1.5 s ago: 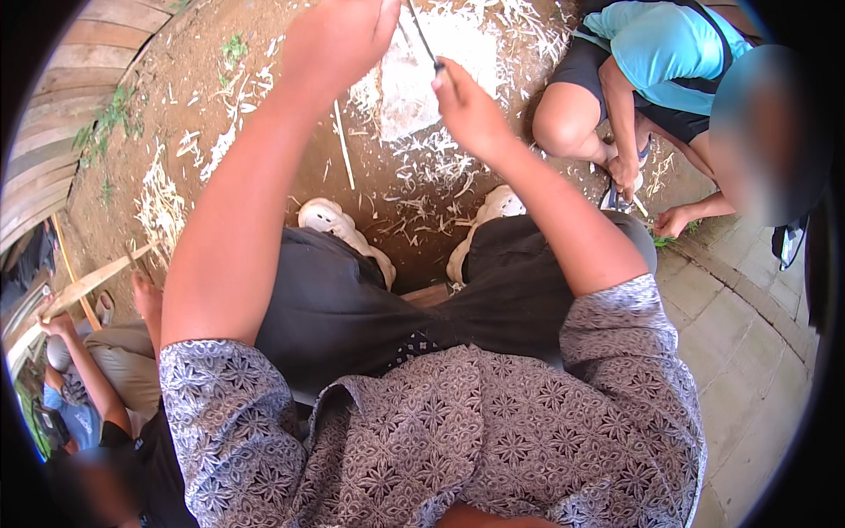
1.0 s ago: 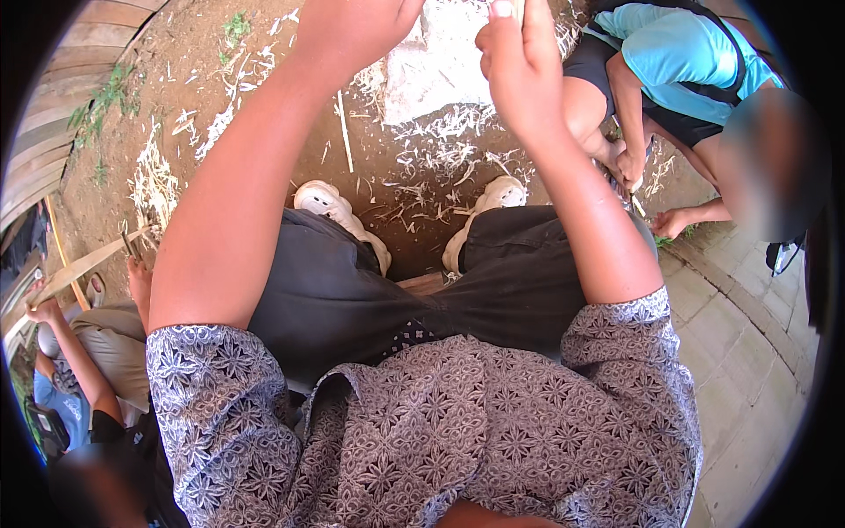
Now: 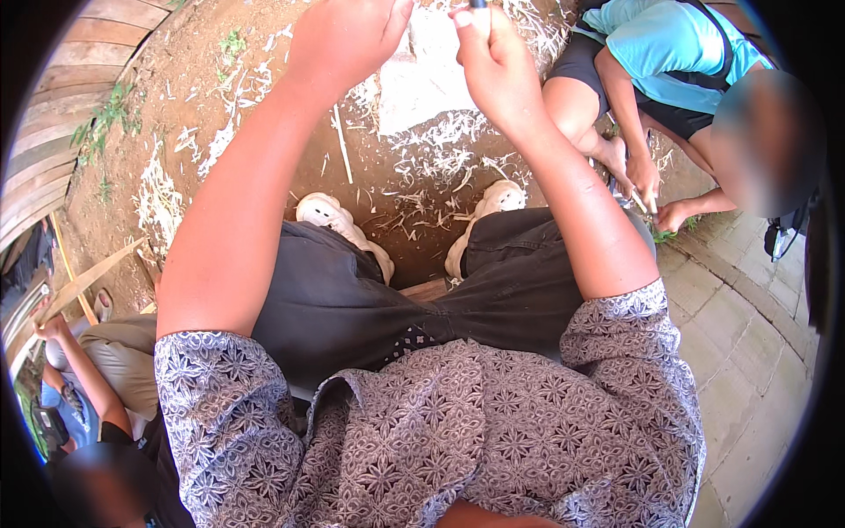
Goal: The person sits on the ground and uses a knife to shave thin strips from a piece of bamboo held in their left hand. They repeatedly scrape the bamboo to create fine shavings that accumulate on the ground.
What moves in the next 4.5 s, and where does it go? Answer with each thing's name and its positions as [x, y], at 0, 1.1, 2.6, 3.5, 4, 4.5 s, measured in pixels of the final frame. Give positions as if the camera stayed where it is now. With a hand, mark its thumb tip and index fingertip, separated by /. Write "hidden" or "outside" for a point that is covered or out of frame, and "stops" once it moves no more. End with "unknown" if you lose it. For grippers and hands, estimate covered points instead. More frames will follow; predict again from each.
curved knife with wooden handle: [478, 4] [443, 73] [440, 69] [481, 10] [455, 62] [452, 53]
thin bamboo strip: hidden [414, 30] [416, 31] [398, 36] [395, 32] [394, 29]
left hand: [408, 0]/[392, 12] outside [400, 1]/outside outside outside outside
right hand: [458, 40]/[461, 42] [438, 72]/[449, 59] [442, 68]/[455, 52] [467, 62]/[482, 48] [451, 65]/[471, 44] [445, 70]/[463, 59]

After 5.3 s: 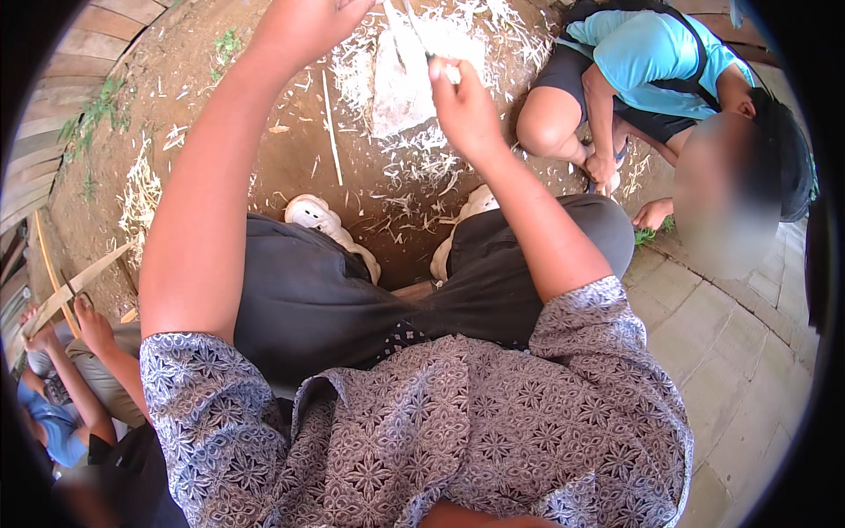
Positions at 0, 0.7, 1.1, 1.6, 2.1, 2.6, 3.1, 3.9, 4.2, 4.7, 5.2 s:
curved knife with wooden handle: [429, 54] [427, 86] [450, 45] [426, 85] [441, 47] [456, 46] [429, 80] [440, 44] [428, 64] [450, 50] [425, 82]
thin bamboo strip: [395, 32] [402, 32] [396, 35] [405, 40] [406, 44] [407, 48] [408, 52] hidden hidden hidden [407, 33]
right hand: [434, 73]/[439, 68] [422, 89]/[436, 81] [447, 67]/[441, 60] [426, 85]/[432, 85] [443, 70]/[436, 77] [432, 77]/[431, 91] [432, 76]/[433, 96] [437, 70]/[432, 85] [430, 81]/[434, 103] [446, 73]/[441, 70] [426, 86]/[434, 101]

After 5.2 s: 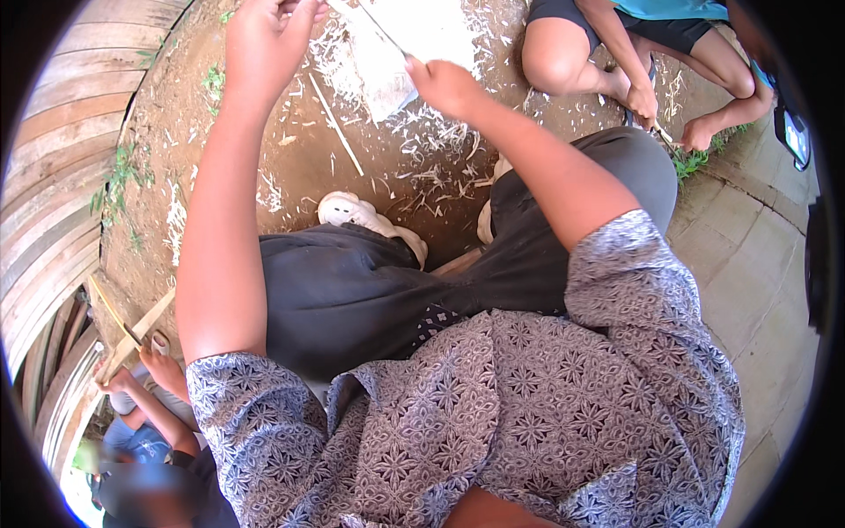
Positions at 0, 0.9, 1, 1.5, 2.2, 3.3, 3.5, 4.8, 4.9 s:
curved knife with wooden handle: [404, 54] [412, 24] [413, 19] [407, 7] [410, 3] [399, 17] [394, 15] [389, 19] [395, 22]
left hand: outside outside outside/[303, 1] outside/[315, 1] outside [382, 4]/outside [92, 361]/[69, 64] [345, 17]/[339, 14] [330, 9]/[326, 8]
right hand: [404, 58]/[422, 69] [408, 24]/[407, 46] [412, 28]/[416, 52] [408, 27]/[409, 49] [411, 34]/[414, 55] [385, 51]/[397, 34] [382, 52]/[394, 35] [385, 50]/[393, 41] [392, 48]/[400, 46]

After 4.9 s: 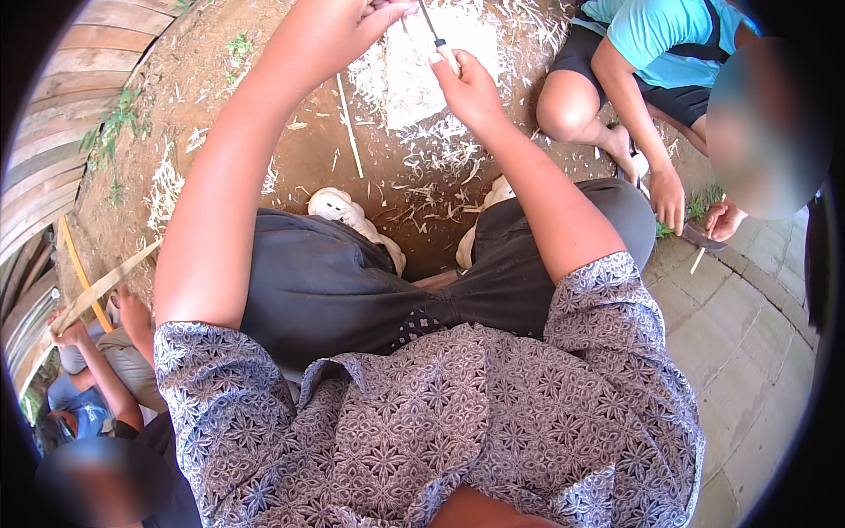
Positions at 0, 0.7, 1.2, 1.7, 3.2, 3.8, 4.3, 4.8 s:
curved knife with wooden handle: [438, 40] [488, 12] [440, 67] outside [459, 30] [458, 30] [476, 18] [441, 80]
left hand: [401, 10]/[395, 8] outside outside outside outside outside outside outside
right hand: [429, 63]/[434, 63] [458, 50]/[457, 51] [447, 60]/[453, 73] [461, 42]/[462, 58] [458, 52]/[465, 66] [456, 47]/[452, 48] [459, 48]/[462, 30] [445, 70]/[450, 62]

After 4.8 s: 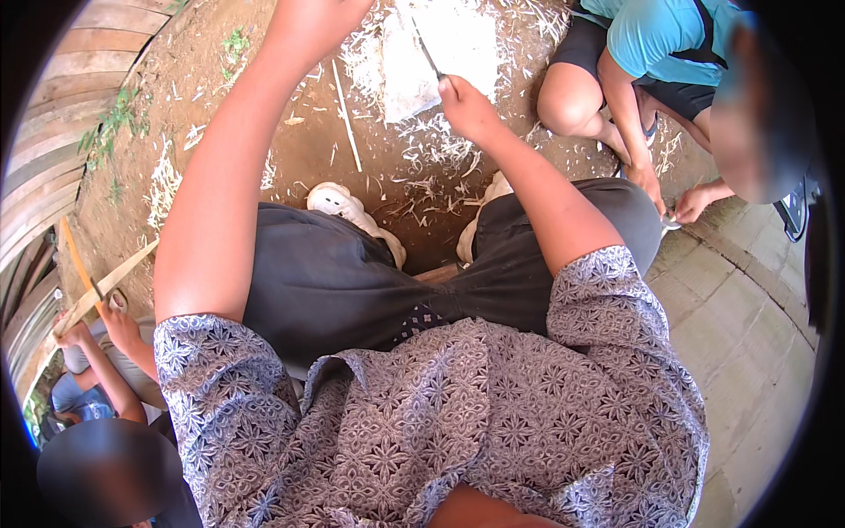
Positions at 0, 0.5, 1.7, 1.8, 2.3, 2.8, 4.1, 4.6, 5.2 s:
curved knife with wooden handle: [438, 73] [446, 47] [444, 25] [452, 19] [439, 53] [434, 60] [442, 11] outside [452, 22]
thin bamboo strip: [407, 24] [405, 26] [403, 25] [404, 27] [402, 16] [405, 8] [393, 3] [395, 5] [388, 3]
right hand: [442, 62]/[447, 54] [448, 61]/[449, 45] [447, 60]/[449, 39] [449, 56]/[450, 34] [437, 57]/[441, 36] [435, 62]/[439, 34] [441, 49]/[442, 22] [448, 54]/[445, 29] [450, 51]/[452, 34]

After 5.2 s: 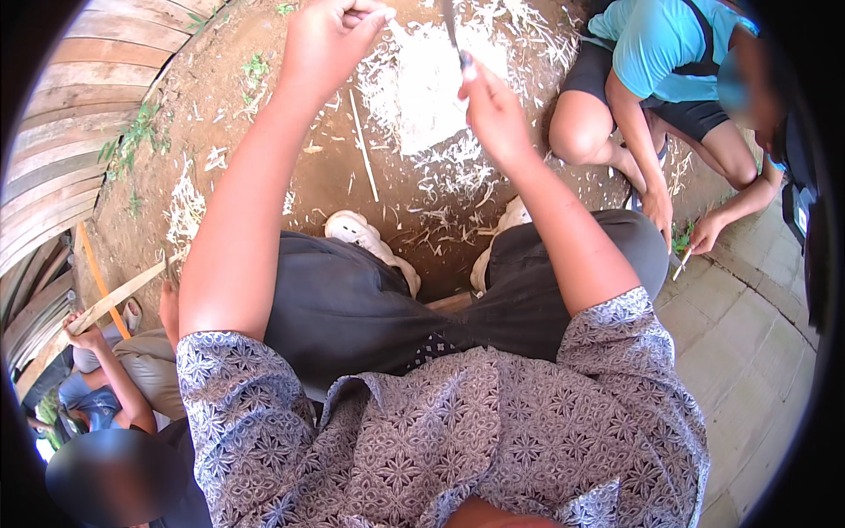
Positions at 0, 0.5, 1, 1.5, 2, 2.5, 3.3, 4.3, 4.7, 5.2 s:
curved knife with wooden handle: [463, 55] [475, 51] [475, 63] [452, 96] [444, 59] [494, 18] [456, 73] [450, 101] [492, 27] [451, 73]
thin bamboo strip: [401, 38] [397, 42] [413, 50] [396, 72] [400, 69] [429, 54] [431, 53] [420, 65] stops
left hand: [381, 17]/[372, 19] [386, 18]/[358, 31] [404, 33]/[378, 31] [389, 48]/[370, 50] [391, 62]/[378, 54] [413, 38]/[397, 29] [419, 17]/[400, 27] [401, 25]/[387, 28] [399, 30]/[391, 25] [399, 19]/[388, 23]
right hand: [462, 85]/[465, 67] [463, 83]/[463, 66] [476, 88]/[469, 86] [466, 117]/[474, 119] [463, 105]/[467, 91] [470, 78]/[469, 76] [457, 99]/[469, 106] [459, 119]/[468, 127] [472, 83]/[470, 98] [456, 102]/[468, 111]

